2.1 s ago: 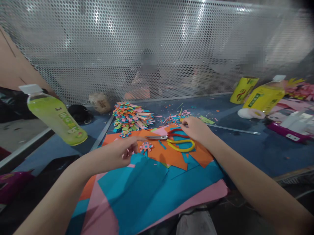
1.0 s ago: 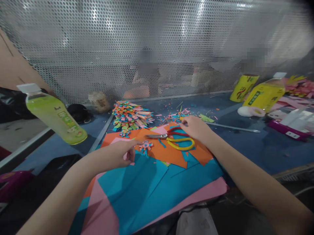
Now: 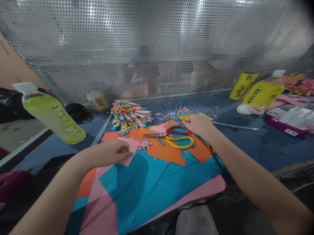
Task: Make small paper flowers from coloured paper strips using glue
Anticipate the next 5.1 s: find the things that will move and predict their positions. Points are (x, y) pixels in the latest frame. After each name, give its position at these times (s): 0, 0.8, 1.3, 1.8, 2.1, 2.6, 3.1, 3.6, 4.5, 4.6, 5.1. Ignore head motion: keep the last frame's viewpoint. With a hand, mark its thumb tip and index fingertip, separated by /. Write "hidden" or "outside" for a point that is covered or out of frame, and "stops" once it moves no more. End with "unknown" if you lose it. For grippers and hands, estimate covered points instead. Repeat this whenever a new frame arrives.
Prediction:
yellow hot glue gun: (186, 119) (191, 121) (195, 105) (189, 103) (185, 103) (186, 102) (187, 100) (187, 100) (188, 98) stops
thin pink paper sliver: hidden hidden hidden (172, 97) (165, 97) (166, 97) (170, 103) (172, 103) (177, 103) (177, 103) (180, 100)
left hand: (134, 153)/(124, 161) (139, 135)/(140, 137) (140, 134)/(139, 136) (147, 128)/(145, 124) (160, 94)/(158, 98) (163, 91)/(161, 93) (171, 99)/(170, 100) (173, 98)/(173, 99) (173, 97)/(173, 99) (171, 97)/(172, 99) (177, 95)/(178, 95)
right hand: (183, 122)/(188, 124) (191, 127)/(196, 130) (195, 111)/(199, 116) (192, 110)/(197, 115) (189, 111)/(198, 114) (190, 110)/(199, 113) (190, 108)/(198, 113) (190, 109)/(197, 114) (192, 107)/(196, 113) stops

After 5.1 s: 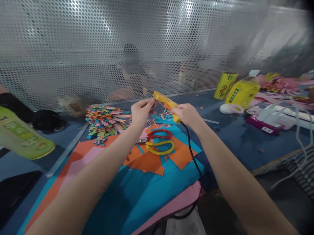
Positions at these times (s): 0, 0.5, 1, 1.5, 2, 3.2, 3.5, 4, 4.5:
yellow hot glue gun: (167, 102) (168, 102) (169, 100) (170, 99) (171, 100) (173, 93) stops
thin pink paper sliver: (158, 104) (159, 108) (160, 105) (155, 102) (151, 106) (163, 111) hidden hidden hidden
left hand: (155, 100)/(156, 100) (156, 99)/(157, 97) (160, 100)/(161, 101) (158, 97)/(159, 97) (156, 99)/(158, 99) (159, 110)/(162, 111) (160, 111)/(162, 112) (165, 115)/(163, 113) (164, 112)/(164, 113)
right hand: (172, 111)/(175, 117) (171, 111)/(177, 117) (173, 109)/(179, 115) (174, 108)/(180, 115) (175, 108)/(181, 115) (177, 105)/(183, 111) stops

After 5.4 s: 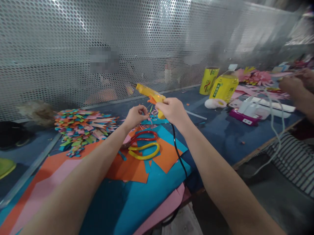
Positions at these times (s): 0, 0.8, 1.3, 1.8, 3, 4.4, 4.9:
yellow hot glue gun: (151, 94) (151, 94) (152, 93) (151, 89) (141, 102) (139, 106) (138, 106)
left hand: (147, 117)/(147, 116) (145, 112)/(150, 111) (149, 109)/(150, 111) (143, 114)/(146, 114) (105, 219)/(98, 224) (116, 223)/(123, 207) (75, 209)/(54, 227)
right hand: (158, 106)/(167, 111) (157, 106)/(167, 111) (158, 105)/(166, 111) (156, 104)/(164, 108) (149, 117)/(153, 118) (148, 119)/(154, 121) (147, 121)/(152, 122)

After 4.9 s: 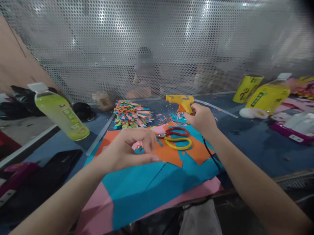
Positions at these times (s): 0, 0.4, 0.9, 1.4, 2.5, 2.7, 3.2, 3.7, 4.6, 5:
yellow hot glue gun: (182, 101) (184, 98) (182, 99) (179, 101) (164, 121) (163, 122) stops
left hand: (158, 154)/(147, 160) (156, 149)/(147, 155) (144, 136)/(135, 150) (149, 148)/(148, 144) (135, 129)/(134, 128) stops
right hand: (187, 114)/(192, 115) (187, 112)/(190, 113) (185, 112)/(188, 107) (184, 114)/(188, 108) (168, 133)/(173, 117) (168, 133)/(173, 119) stops

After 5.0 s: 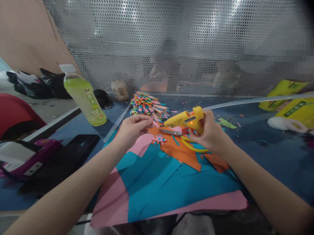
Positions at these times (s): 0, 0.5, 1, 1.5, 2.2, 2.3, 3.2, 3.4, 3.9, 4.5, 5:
yellow hot glue gun: (187, 119) (213, 109) (213, 116) (214, 123) (220, 128) stops
small pink and blue paper flower: (159, 139) (159, 139) (159, 139) (159, 139) (159, 139) (159, 139) (160, 138) (159, 138) (156, 132) (164, 128) (167, 129)
short pink paper strip: (156, 123) (157, 124) (158, 126) (157, 123) (151, 116) (154, 120) (171, 130) (171, 130) (171, 129) (175, 122) (177, 122)
left hand: (154, 120)/(151, 120) (157, 121)/(154, 120) (157, 122)/(154, 121) (155, 120)/(153, 119) (148, 114)/(147, 114) (152, 117)/(151, 117) (160, 138)/(159, 133) (160, 140)/(159, 134) (160, 134)/(162, 132) (164, 128)/(157, 125) (165, 132)/(161, 127)
right hand: (188, 131)/(195, 117) (211, 114)/(219, 114) unknown

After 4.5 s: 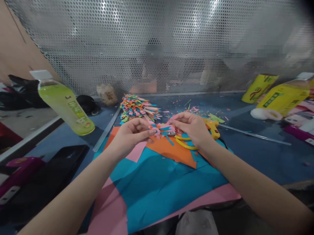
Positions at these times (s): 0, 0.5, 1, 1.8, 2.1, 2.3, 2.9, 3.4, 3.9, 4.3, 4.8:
left hand: (156, 132)/(150, 128) (158, 136)/(154, 131) (155, 136)/(159, 134) (154, 137)/(158, 134) (154, 136)/(157, 134) (154, 136)/(158, 133) (157, 134)/(156, 130) (158, 133)/(156, 129) (159, 132)/(157, 131) stops
right hand: (171, 121)/(173, 121) (175, 118)/(177, 119) (177, 132)/(176, 134) (174, 134)/(172, 137) (174, 134)/(171, 137) (173, 134)/(170, 136) (172, 128)/(173, 119) (170, 127)/(171, 115) (167, 128)/(170, 121) (167, 128)/(170, 120) (165, 134)/(167, 119)

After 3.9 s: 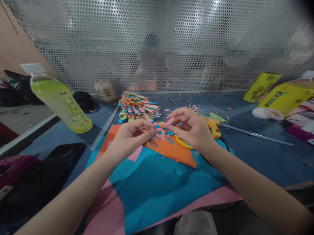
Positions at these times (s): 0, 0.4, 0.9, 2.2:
right hand: (167, 127)/(170, 119) (167, 127)/(170, 118) (164, 133)/(167, 118) (173, 134)/(162, 132)

